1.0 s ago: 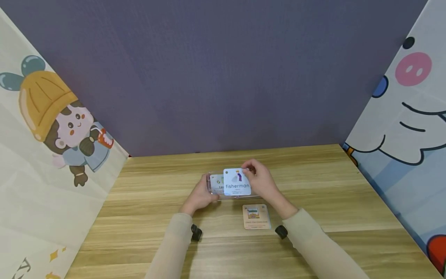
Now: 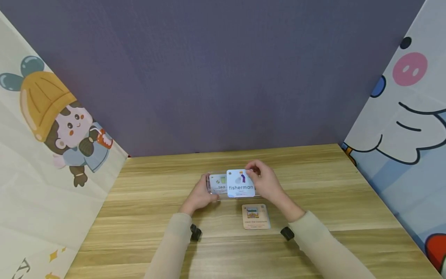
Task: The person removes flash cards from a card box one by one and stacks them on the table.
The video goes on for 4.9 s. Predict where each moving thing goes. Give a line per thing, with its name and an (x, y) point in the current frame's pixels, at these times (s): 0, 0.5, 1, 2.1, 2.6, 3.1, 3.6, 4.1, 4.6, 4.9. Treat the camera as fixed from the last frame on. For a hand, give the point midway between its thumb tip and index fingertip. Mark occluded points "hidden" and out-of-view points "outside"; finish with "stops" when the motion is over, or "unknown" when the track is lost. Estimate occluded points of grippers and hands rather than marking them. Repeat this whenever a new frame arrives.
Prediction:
fisherman flash card: (241, 184) (241, 184) (245, 186) (248, 192) (249, 195) (250, 199) (251, 201) (252, 204) (254, 206) (254, 207)
right hand: (249, 171) (250, 172) (253, 174) (256, 180) (256, 183) (257, 187) (259, 190) (261, 193) (262, 195) (262, 196)

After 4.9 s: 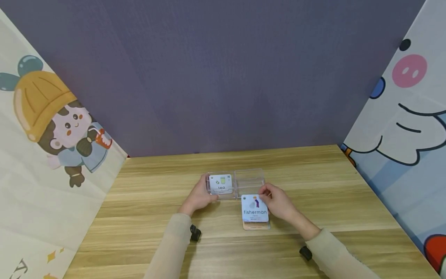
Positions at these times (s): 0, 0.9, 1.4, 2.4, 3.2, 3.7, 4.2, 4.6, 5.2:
fisherman flash card: (254, 208) (254, 212) (254, 214) (254, 216) stops
right hand: (263, 197) (262, 202) (261, 204) (261, 205) stops

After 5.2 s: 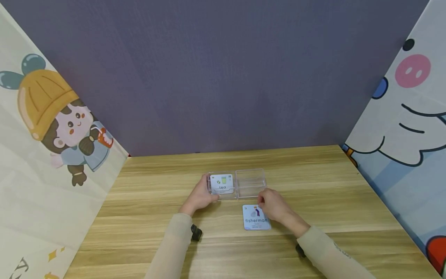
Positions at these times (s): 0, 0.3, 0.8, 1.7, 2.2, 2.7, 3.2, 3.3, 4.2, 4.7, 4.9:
right hand: (262, 207) (262, 204) (261, 199) (255, 192) (252, 188) (250, 184) (247, 180) (247, 180) (242, 174) (239, 173) (239, 172)

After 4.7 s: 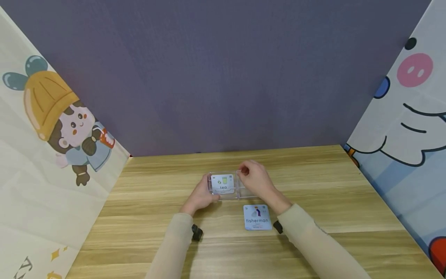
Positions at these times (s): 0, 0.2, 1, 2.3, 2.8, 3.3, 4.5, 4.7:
right hand: (240, 173) (240, 172) (237, 171) (231, 173) stops

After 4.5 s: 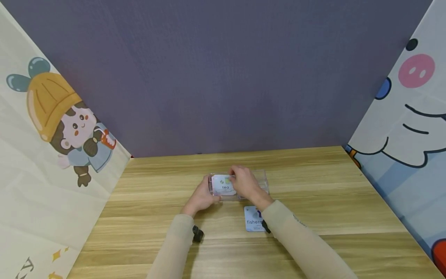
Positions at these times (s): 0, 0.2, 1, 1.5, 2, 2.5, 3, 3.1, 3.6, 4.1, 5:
tea flash card: (224, 184) (225, 184) (225, 180) (226, 178) (227, 179) (230, 179) (232, 179) (233, 179) (234, 180) (235, 180) (240, 184)
right hand: (230, 178) (231, 178) (231, 173) (232, 170) (233, 169) (236, 168) (239, 169) (240, 168) (242, 169) (243, 169) (247, 173)

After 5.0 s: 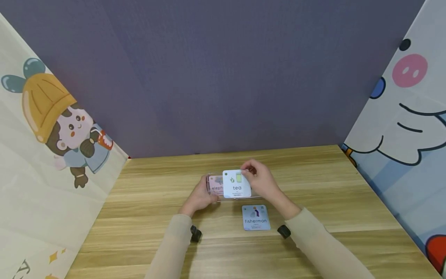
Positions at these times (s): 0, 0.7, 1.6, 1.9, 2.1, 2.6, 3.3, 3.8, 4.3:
tea flash card: (237, 184) (240, 186) (244, 188) (246, 188) (247, 189) (249, 191) (252, 194) (254, 197) (255, 200)
right hand: (244, 172) (248, 173) (252, 176) (254, 177) (255, 177) (258, 179) (261, 183) (262, 186) (263, 189)

